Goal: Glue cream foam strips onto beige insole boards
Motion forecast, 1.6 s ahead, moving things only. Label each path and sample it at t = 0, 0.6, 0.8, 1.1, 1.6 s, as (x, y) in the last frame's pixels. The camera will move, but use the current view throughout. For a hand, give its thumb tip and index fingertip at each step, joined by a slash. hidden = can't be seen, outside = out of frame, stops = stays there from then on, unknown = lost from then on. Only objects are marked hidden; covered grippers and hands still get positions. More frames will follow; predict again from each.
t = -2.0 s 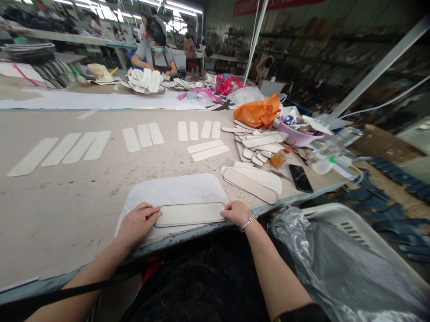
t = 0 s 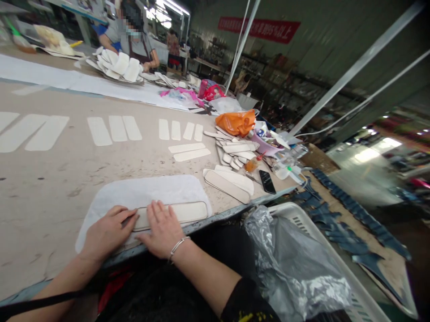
left hand: (137, 216)/(137, 213) (133, 213)/(131, 205) (136, 209)/(134, 195) (191, 234)/(190, 209) (149, 238)/(154, 211)
right hand: (141, 233)/(151, 205) (187, 220)/(199, 201) (187, 220)/(198, 202) (188, 219)/(198, 202) (178, 222)/(193, 201)

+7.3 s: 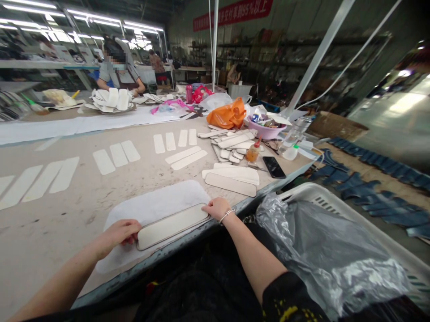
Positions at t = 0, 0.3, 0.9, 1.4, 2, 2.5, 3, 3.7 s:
left hand: (144, 229)/(140, 234) (146, 230)/(141, 234) (145, 229)/(141, 230) (137, 248)/(144, 241) stops
right hand: (203, 208)/(208, 212) (204, 206)/(209, 212) (205, 208)/(209, 213) (205, 209)/(209, 213) (205, 209)/(208, 213) (205, 208)/(208, 213) (205, 207)/(208, 213) (148, 249)/(151, 221)

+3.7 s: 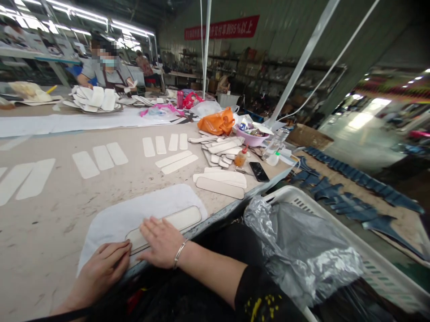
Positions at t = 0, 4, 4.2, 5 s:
beige insole board: (220, 187) (210, 176) (184, 188) (173, 212)
right hand: (139, 254)/(142, 225) (216, 189)/(213, 191) (199, 201)/(196, 201) (181, 221)/(181, 221)

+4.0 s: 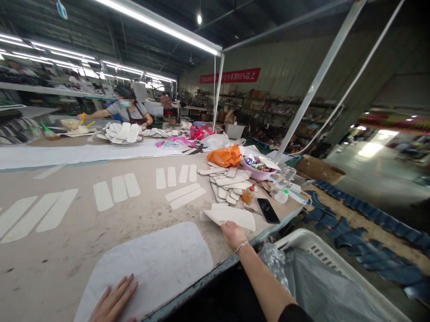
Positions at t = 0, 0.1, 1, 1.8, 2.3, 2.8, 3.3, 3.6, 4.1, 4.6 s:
beige insole board: (219, 218) (193, 232) (179, 261) (173, 283) (173, 283) (173, 283) (168, 281) stops
cream foam strip: (187, 198) (187, 198) (191, 195) (188, 247) (173, 275) (170, 278) stops
right hand: (224, 231)/(221, 232) (206, 245)/(203, 245) (186, 269)/(186, 269) (219, 232)/(214, 229) (207, 249)/(207, 257) (205, 254)/(204, 259) stops

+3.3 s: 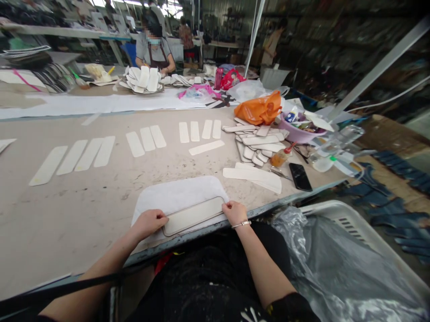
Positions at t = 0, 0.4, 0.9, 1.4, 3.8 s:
beige insole board: (194, 218) (196, 218) (197, 217) (196, 217) (187, 226)
left hand: (168, 219)/(165, 223) (169, 217)/(165, 223) (171, 217)/(165, 224) (161, 234)/(168, 229) (180, 254)/(175, 227)
right hand: (225, 205)/(225, 209) (225, 205)/(225, 208) (225, 205)/(225, 208) (225, 206)/(225, 209) (194, 227)/(197, 207)

